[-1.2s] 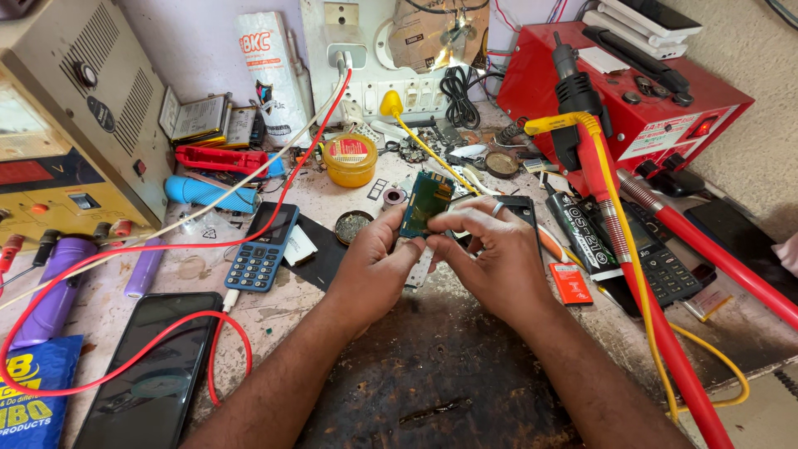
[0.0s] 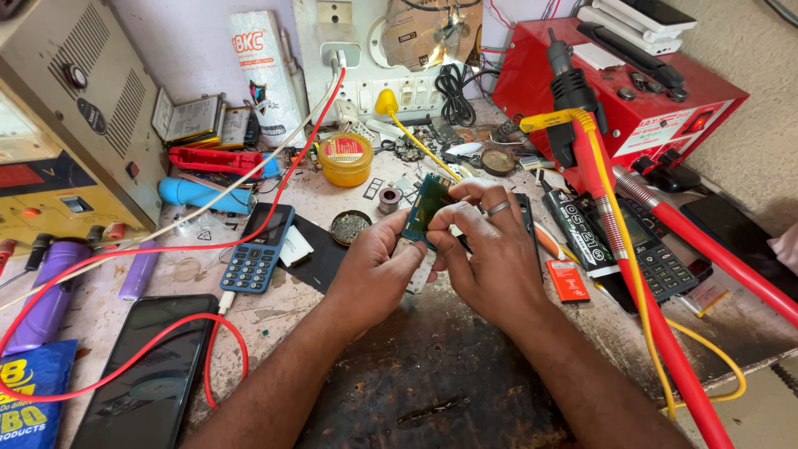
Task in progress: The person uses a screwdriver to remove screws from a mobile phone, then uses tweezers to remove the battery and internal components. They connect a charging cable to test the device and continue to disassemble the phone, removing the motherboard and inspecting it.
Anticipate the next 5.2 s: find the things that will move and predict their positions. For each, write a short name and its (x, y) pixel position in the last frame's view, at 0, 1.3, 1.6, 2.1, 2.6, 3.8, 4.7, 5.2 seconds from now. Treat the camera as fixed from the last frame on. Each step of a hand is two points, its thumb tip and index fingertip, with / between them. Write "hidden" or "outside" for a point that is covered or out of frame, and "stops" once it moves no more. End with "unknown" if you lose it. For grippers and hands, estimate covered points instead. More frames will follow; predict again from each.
green phone motherboard with white keypad: (421, 228) (432, 224) (434, 224) (436, 233) (436, 231) (436, 240) stops
left hand: (429, 241)/(446, 221) (432, 236)/(448, 220) (435, 235)/(449, 224) (434, 237)/(448, 234) (427, 221)/(446, 226) (439, 247)/(452, 227) (444, 253)/(454, 227) (436, 257)/(451, 228)
right hand: (435, 235)/(442, 226) (445, 230)/(452, 219) (450, 227)/(455, 215) (443, 232)/(465, 191) (446, 247)/(454, 173) (457, 211)/(443, 182) (455, 219)/(444, 180) (452, 219)/(441, 179)

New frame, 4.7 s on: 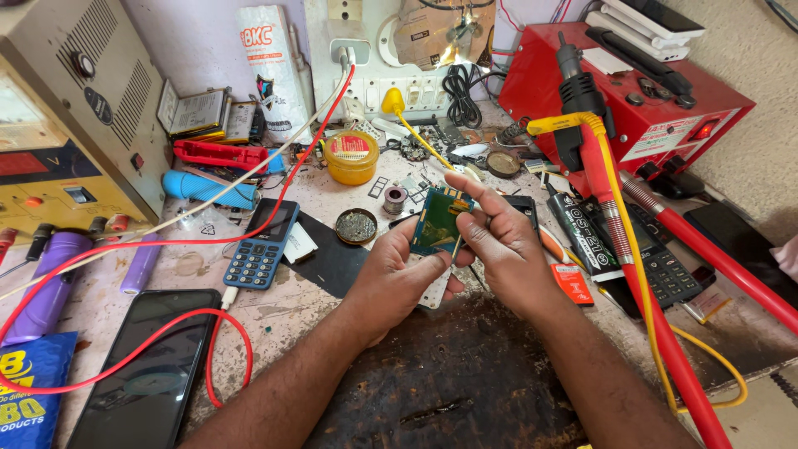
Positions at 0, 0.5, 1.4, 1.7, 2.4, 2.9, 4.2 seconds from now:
green phone motherboard with white keypad: (438, 241) (435, 241) (429, 248) (428, 248) (408, 221) (414, 224) (417, 235)
left hand: (447, 255)/(457, 229) (438, 259)/(454, 230) (426, 256)/(420, 192) (438, 259)/(421, 193) (412, 211)/(386, 177) (404, 207)/(401, 166) (427, 244)/(393, 182)
right hand: (458, 222)/(448, 181) (455, 221)/(445, 180) (446, 225)/(440, 195) (444, 224)/(440, 194) (432, 235)/(424, 213) (430, 234)/(430, 222) unknown

